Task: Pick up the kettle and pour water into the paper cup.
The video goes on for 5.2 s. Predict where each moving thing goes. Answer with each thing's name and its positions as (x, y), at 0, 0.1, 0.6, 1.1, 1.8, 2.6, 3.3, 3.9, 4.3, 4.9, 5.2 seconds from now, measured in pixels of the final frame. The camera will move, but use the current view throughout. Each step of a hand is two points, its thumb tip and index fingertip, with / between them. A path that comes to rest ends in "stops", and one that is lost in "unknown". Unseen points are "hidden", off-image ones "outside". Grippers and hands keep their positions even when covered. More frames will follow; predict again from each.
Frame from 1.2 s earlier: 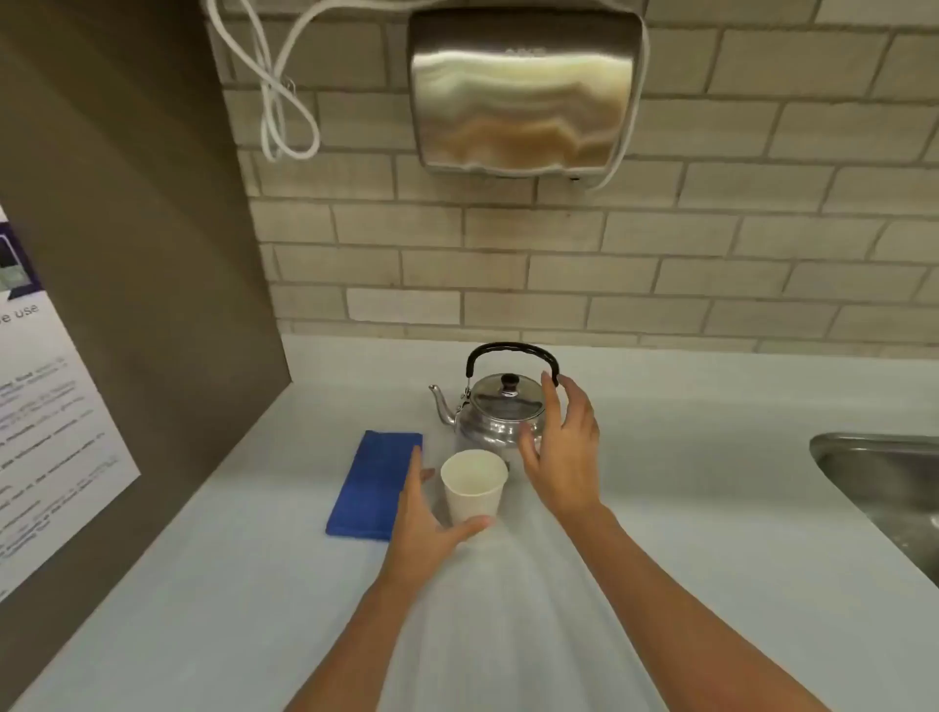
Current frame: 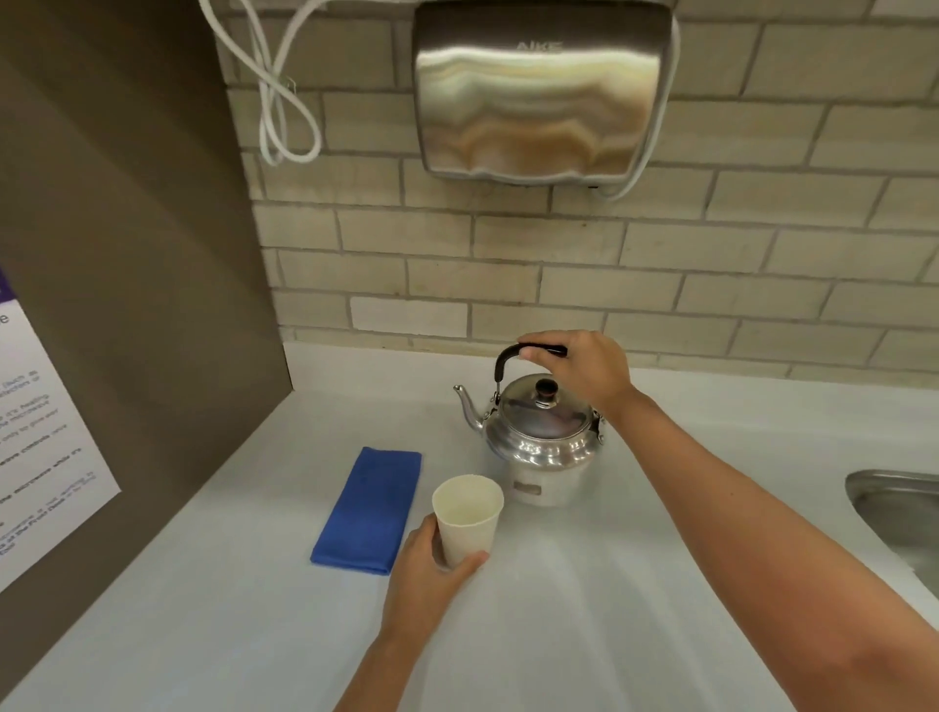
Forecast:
silver kettle with black handle: (543, 435) (558, 437) (629, 498) (631, 481) (628, 482) (623, 482) (616, 481) (617, 480) (610, 478) (609, 476) (623, 482)
right hand: (520, 347)/(519, 340) (526, 345)/(525, 336) (529, 408)/(524, 394) (514, 405)/(509, 392) (504, 407)/(500, 392) (494, 413)/(493, 398) (486, 413)/(486, 399) (489, 413)/(486, 397) (483, 414)/(482, 398) (485, 415)/(483, 399) (536, 390)/(529, 377)

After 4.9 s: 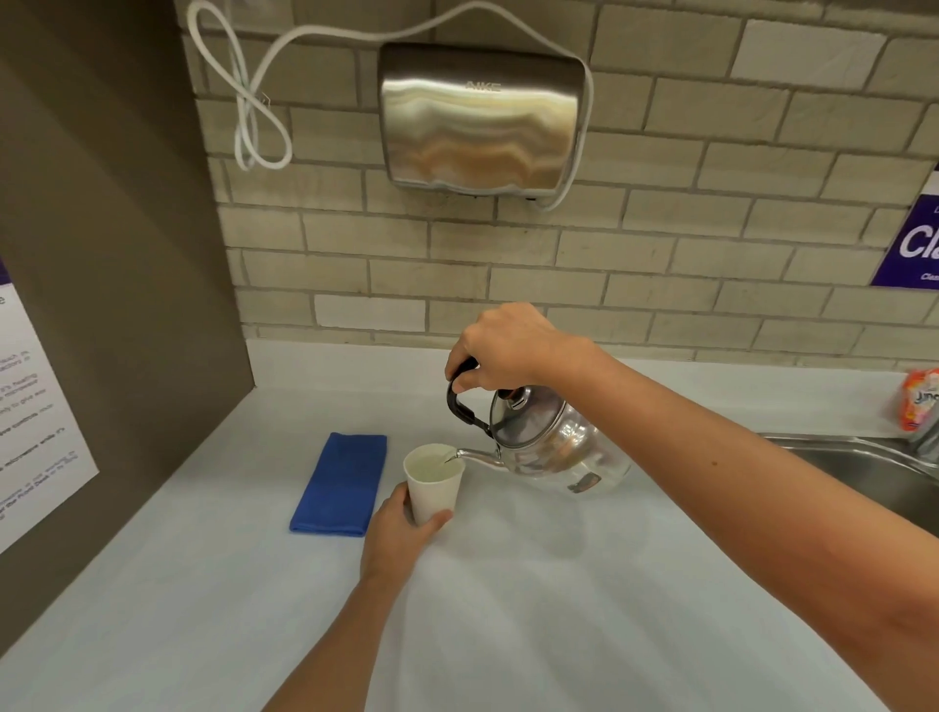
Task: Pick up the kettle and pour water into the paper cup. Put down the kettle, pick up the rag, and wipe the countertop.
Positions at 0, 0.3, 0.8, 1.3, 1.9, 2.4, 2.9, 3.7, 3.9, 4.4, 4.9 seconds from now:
silver kettle with black handle: (552, 433) (563, 438) (501, 419) (469, 425) stops
folded blue rag: (340, 483) (340, 483) (340, 483) (340, 483) (349, 484) (309, 590) (472, 658) (609, 639) (541, 570) (603, 546) (585, 562)
left hand: (451, 510)/(423, 485) (453, 512)/(424, 486) (453, 514)/(424, 493) (453, 514)/(424, 493) (355, 461)/(353, 439) (325, 561)/(330, 519) (490, 627)/(469, 572) (626, 610)/(602, 557) (562, 544)/(532, 509) (623, 521)/(606, 490) (604, 538)/(582, 504)
right hand: (450, 379)/(447, 368) (491, 358)/(485, 350) (473, 339)/(470, 335) (453, 348)/(448, 345) (498, 526)/(490, 493) (508, 530)/(515, 498) (575, 567)/(588, 528) (674, 518)/(676, 494) (675, 524)/(677, 498) (680, 519)/(691, 487) (658, 537)/(669, 507)

